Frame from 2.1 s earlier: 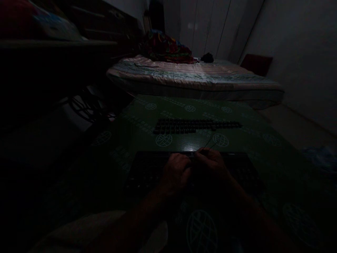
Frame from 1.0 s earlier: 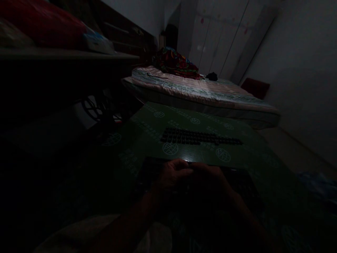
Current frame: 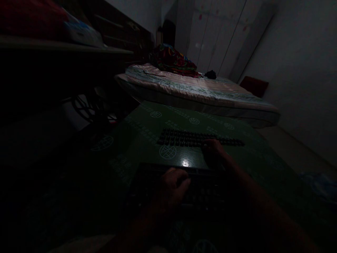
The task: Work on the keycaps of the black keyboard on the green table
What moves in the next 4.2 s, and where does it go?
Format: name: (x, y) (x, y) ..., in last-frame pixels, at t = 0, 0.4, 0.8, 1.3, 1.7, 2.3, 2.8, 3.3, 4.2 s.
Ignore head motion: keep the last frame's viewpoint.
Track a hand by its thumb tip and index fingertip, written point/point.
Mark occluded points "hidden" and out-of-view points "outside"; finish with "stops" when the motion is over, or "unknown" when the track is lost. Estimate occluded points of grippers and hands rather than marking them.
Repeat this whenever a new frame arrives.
thin metal keycap puller: hidden hidden hidden (232, 147) (220, 173) (211, 173) (210, 171) (217, 166) (214, 167)
left hand: (187, 180)/(189, 181) (187, 180)/(188, 182) (188, 181)/(188, 182) (191, 182)/(192, 182) (201, 195)/(203, 194) (200, 196)/(206, 189) (200, 191)/(203, 188) (199, 194)/(205, 190) (199, 187)/(202, 181)
right hand: (204, 147)/(200, 146) (204, 147)/(200, 144) (204, 147)/(200, 144) (235, 142)/(220, 151) (217, 175)/(216, 180) (207, 181)/(205, 184) (202, 183)/(203, 186) (206, 177)/(205, 182) (210, 173)/(210, 178)

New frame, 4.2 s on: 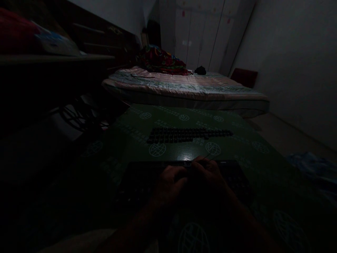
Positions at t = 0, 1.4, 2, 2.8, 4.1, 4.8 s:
thin metal keycap puller: (196, 160) hidden hidden hidden (196, 168) (197, 166)
black keycap: (187, 169) (195, 141) stops
left hand: (185, 180)/(187, 174) (173, 176)/(176, 174) (174, 178)/(176, 176) (178, 180)/(180, 178) (189, 184)/(191, 183) (192, 183)/(199, 178)
right hand: (192, 165)/(193, 170) (196, 142)/(195, 141) (196, 142)/(194, 140) (211, 146)/(206, 156) (196, 175)/(194, 176) (194, 176)/(195, 176)

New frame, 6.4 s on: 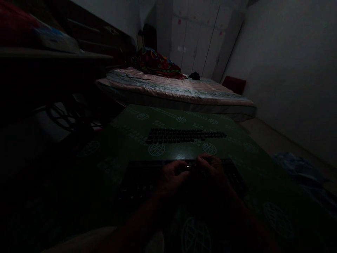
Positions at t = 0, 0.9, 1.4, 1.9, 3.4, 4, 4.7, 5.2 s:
thin metal keycap puller: (196, 162) hidden hidden hidden hidden hidden hidden (210, 156)
black keycap: (188, 168) (180, 161) (198, 142) stops
left hand: (189, 173)/(189, 168) (179, 163)/(175, 161) (178, 166)/(179, 167) (178, 167)/(180, 170) (179, 169)/(181, 170) stops
right hand: (197, 159)/(197, 164) (183, 167)/(179, 163) (199, 143)/(198, 141) (198, 142)/(196, 140) (198, 142)/(196, 139) (198, 142)/(198, 138) (206, 130)/(204, 137) (209, 156)/(208, 158)

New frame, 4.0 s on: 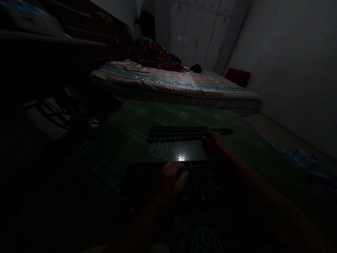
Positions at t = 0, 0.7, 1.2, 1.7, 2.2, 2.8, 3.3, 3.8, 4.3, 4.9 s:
thin metal keycap puller: hidden hidden (221, 157) (219, 165) (212, 165) (215, 158) (221, 156) (221, 158) (214, 157) hidden
black keycap: hidden hidden hidden hidden hidden hidden (208, 167) (208, 168) (204, 165) (201, 160)
left hand: (185, 172)/(186, 172) (185, 173)/(187, 172) (188, 173)/(188, 173) (190, 175)/(191, 175) (205, 185)/(209, 178) (203, 181)/(208, 177) (205, 181)/(209, 177) (206, 176)/(208, 174) (205, 169)/(199, 163) (202, 165)/(196, 156)
right hand: (203, 140)/(202, 135) (213, 127)/(210, 135) (220, 157)/(217, 159) (216, 175)/(215, 174) (210, 179)/(211, 179) (207, 175)/(205, 176) (210, 170)/(210, 173) (214, 167)/(215, 168) (215, 161)/(212, 166) (206, 166)/(201, 162)

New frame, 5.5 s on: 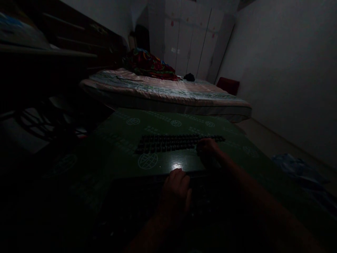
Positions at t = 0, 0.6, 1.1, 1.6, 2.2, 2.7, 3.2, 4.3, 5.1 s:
thin metal keycap puller: hidden hidden hidden hidden (259, 221) outside (253, 187) (229, 174) (232, 177)
left hand: (187, 189)/(191, 184) (187, 190)/(190, 185) (186, 190)/(190, 186) (187, 190)/(190, 187) (188, 199)/(191, 199) (192, 203)/(193, 203) (197, 204)/(198, 205) (227, 190)/(228, 185) (227, 190)/(229, 186)
right hand: (199, 149)/(197, 149) (199, 148)/(196, 149) (199, 148)/(196, 146) (206, 139)/(205, 142) (274, 202)/(260, 214) outside (254, 186)/(252, 192) (231, 178)/(231, 182) (232, 180)/(232, 185)

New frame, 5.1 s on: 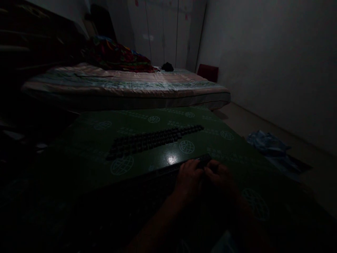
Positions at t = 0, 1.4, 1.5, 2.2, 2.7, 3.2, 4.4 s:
thin metal keycap puller: (206, 166) (204, 165) (204, 165) (209, 162) (209, 163) (212, 161) (210, 153)
right hand: (206, 169)/(207, 173) (206, 166)/(205, 170) (206, 166)/(205, 170) (208, 164)/(209, 170) (207, 165)/(208, 170) (210, 163)/(212, 168) (201, 164)/(204, 168)

